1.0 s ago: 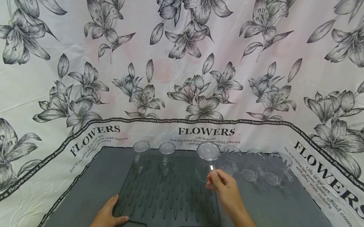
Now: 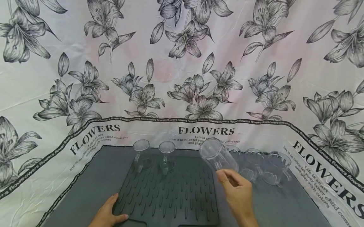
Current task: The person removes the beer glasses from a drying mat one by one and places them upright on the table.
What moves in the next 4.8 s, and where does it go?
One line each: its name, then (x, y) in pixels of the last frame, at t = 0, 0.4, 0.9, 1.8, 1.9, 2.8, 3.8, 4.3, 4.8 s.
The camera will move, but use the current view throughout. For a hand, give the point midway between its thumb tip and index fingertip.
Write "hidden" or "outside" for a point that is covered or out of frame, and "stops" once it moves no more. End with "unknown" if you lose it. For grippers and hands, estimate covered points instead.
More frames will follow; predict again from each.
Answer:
clear beer mug with handle: (218, 158) (216, 160) (215, 161) (214, 163) (212, 163) (205, 165) (196, 168) stops
right hand: (220, 172) (218, 174) (215, 175) (212, 178) (211, 178) (203, 184) (215, 178) (213, 172) (213, 170)

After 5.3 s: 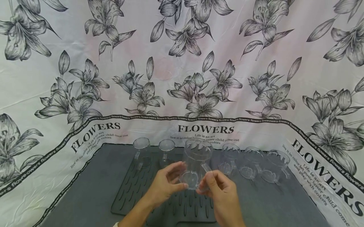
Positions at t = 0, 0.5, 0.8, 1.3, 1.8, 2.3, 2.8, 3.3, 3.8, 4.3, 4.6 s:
clear beer mug with handle: (196, 164) (202, 163) (208, 163) (220, 163) (230, 166) (238, 171) (242, 178) (239, 183) (239, 185) (238, 189) (238, 191)
left hand: (188, 172) (183, 172) (172, 173) (158, 175) (147, 178) (139, 181) (134, 184) (132, 191) (128, 193) (126, 201) (126, 202)
right hand: (208, 175) (212, 178) (218, 181) (227, 182) (237, 184) (244, 189) (246, 193) (245, 197) (244, 200) stops

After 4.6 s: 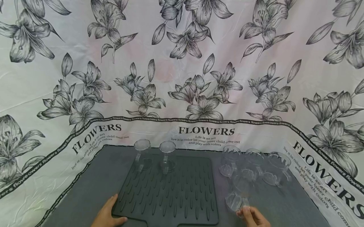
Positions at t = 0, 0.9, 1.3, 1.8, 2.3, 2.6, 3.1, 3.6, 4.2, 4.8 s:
right hand: (245, 204) (243, 205) (244, 205) (245, 205) (246, 205) (246, 203) (247, 203) (273, 196) (272, 182) (241, 169)

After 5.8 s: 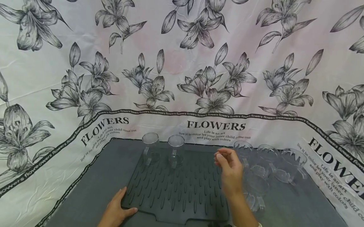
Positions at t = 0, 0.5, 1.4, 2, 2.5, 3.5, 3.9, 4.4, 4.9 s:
clear beer mug with handle: (176, 151) (176, 151) (176, 151) (176, 151) (175, 150) (176, 150) (176, 150) (182, 150) (193, 151)
right hand: (220, 152) (206, 149) (187, 150) (181, 151) (178, 152) (173, 157) (175, 157) (180, 160) (190, 164)

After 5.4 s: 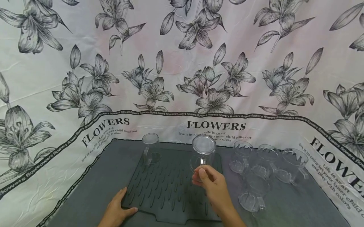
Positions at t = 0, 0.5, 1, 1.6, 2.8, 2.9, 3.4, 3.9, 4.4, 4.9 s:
clear beer mug with handle: (203, 154) (216, 155) (222, 152) (221, 156) (222, 156) (222, 156) (217, 160) (213, 161) (209, 161) (200, 160)
right hand: (199, 169) (209, 169) (216, 166) (223, 167) (218, 176) (217, 176) (212, 181) (209, 182) (206, 184) (220, 169)

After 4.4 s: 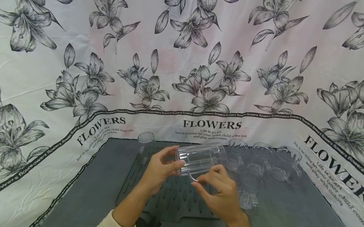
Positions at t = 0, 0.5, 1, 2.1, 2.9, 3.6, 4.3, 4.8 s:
clear beer mug with handle: (201, 159) (193, 158) (192, 156) (193, 160) (202, 160) (239, 155) (272, 157) (284, 162)
left hand: (184, 153) (178, 154) (176, 154) (186, 169) (169, 168) (143, 171) (131, 176) (127, 182)
right hand: (198, 182) (212, 167) (209, 168) (208, 172) (215, 177) (252, 175) (283, 177) (294, 180)

